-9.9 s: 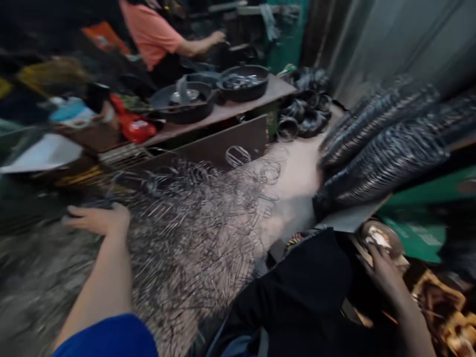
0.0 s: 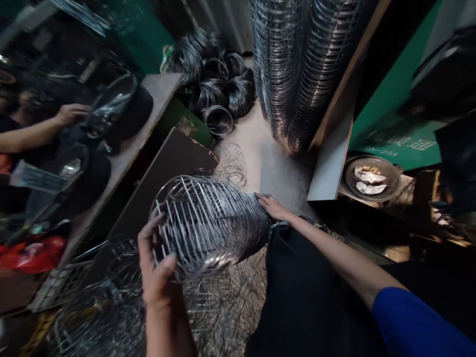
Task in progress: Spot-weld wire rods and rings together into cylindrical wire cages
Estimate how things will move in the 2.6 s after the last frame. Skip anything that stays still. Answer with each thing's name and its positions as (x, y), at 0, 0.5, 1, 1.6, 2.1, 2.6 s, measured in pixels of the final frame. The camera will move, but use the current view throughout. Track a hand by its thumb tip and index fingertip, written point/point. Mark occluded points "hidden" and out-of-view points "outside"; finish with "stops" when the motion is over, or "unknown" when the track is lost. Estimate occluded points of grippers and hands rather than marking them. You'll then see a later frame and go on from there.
stack of nested wire cages: (210, 224) (219, 223) (223, 210) (232, 214) (237, 213) (219, 217)
left hand: (178, 248)/(165, 210) (197, 268)/(179, 236) (184, 260)/(168, 226) (175, 269)/(162, 246) (225, 222)/(193, 220) (166, 312)/(146, 319)
right hand: (258, 200)/(256, 194) (281, 191)/(275, 194) (276, 227)/(272, 214) (366, 267)/(355, 254) (395, 303)/(382, 283) (388, 293)/(374, 271)

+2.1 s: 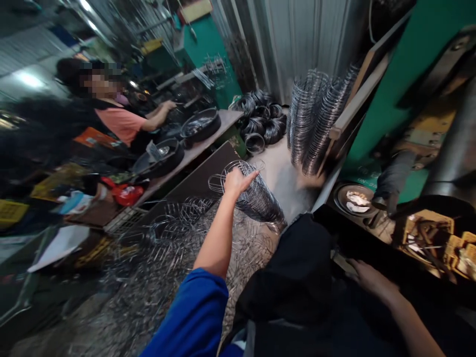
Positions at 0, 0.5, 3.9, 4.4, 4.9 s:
stack of nested wire cages: (254, 195) (248, 186) stops
left hand: (258, 171)/(242, 174) (252, 164)/(239, 175) (342, 242)/(339, 240) unknown
right hand: (349, 273)/(345, 264) (346, 266)/(340, 255) unknown

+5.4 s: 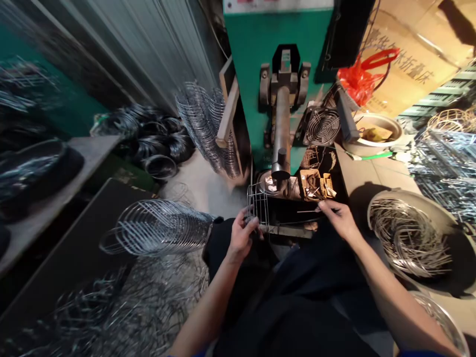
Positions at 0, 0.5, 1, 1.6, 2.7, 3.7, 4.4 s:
curved wire grid frame: (258, 206) (258, 209) (264, 204) (265, 200) (265, 195) (273, 196) (271, 205)
curved wire rod: (309, 211) (287, 208) (281, 207) (284, 199) (283, 193) (296, 196) hidden
left hand: (257, 219)/(252, 207) (258, 221)/(252, 208) (266, 215)/(257, 203) (268, 205)/(261, 197) (268, 196)/(262, 191) (271, 196)/(265, 190) (279, 198)/(269, 193)
right hand: (319, 206)/(318, 215) (300, 202)/(312, 212) (295, 201)/(307, 211) (294, 195)/(305, 203) (293, 187)/(305, 195) (308, 184)/(314, 192) (418, 253)/(411, 249)

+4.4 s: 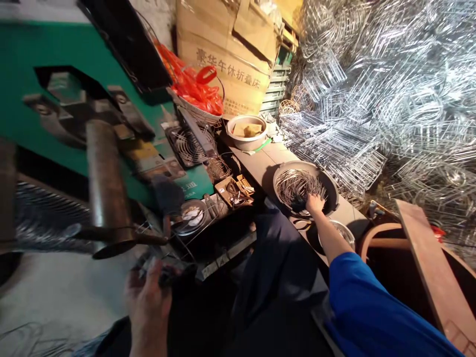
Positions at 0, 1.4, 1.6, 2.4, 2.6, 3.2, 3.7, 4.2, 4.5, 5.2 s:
curved wire grid frame: (160, 270) (164, 267) (159, 267) (148, 274) (151, 269) (153, 268) (156, 263) (157, 262) (156, 260) (201, 324)
curved wire rod: hidden hidden hidden (170, 249) (174, 243) (177, 243) (179, 239) (180, 237) (180, 235) (218, 291)
left hand: (164, 255)/(153, 255) (167, 255)/(154, 255) (166, 254)/(153, 254) (148, 294)/(143, 282) (147, 292)/(144, 281) (147, 290)/(145, 281) (148, 285)/(146, 274) (147, 281)/(146, 273) (148, 282)/(148, 272) outside/(200, 327)
right hand: (310, 199)/(308, 198) (316, 175)/(318, 173) (324, 168)/(326, 167) (180, 239)/(209, 231) (183, 232)/(209, 227) (184, 232)/(211, 225) (184, 229)/(211, 222) (186, 227)/(212, 219) (189, 224)/(213, 218) (239, 261)/(239, 254)

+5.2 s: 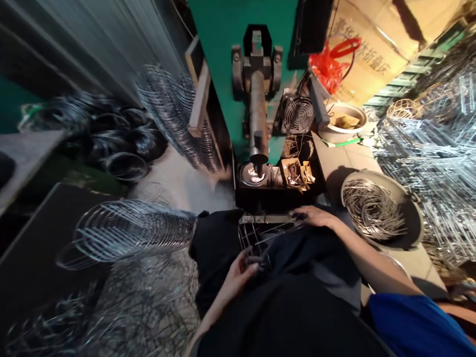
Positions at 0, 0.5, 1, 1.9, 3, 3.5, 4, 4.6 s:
curved wire grid frame: (257, 243) (255, 195) (253, 191) (256, 189) (255, 189) (251, 184) (253, 182) (252, 179)
curved wire rod: (274, 232) (269, 182) (267, 181) (269, 179) (270, 183) (264, 178) (266, 175) (266, 173)
left hand: (255, 259)/(252, 245) (249, 210)/(243, 196) (247, 202)/(242, 190) (251, 197)/(246, 188) (247, 195)/(243, 189) (244, 190)/(240, 183) (247, 186)/(242, 179) (247, 182)/(244, 177)
right hand: (295, 224)/(294, 219) (294, 176)/(302, 186) (291, 173)/(298, 181) (292, 170)/(296, 177) (294, 179)/(296, 181) (283, 174)/(292, 182) (284, 170)/(294, 178) (284, 168)/(294, 177)

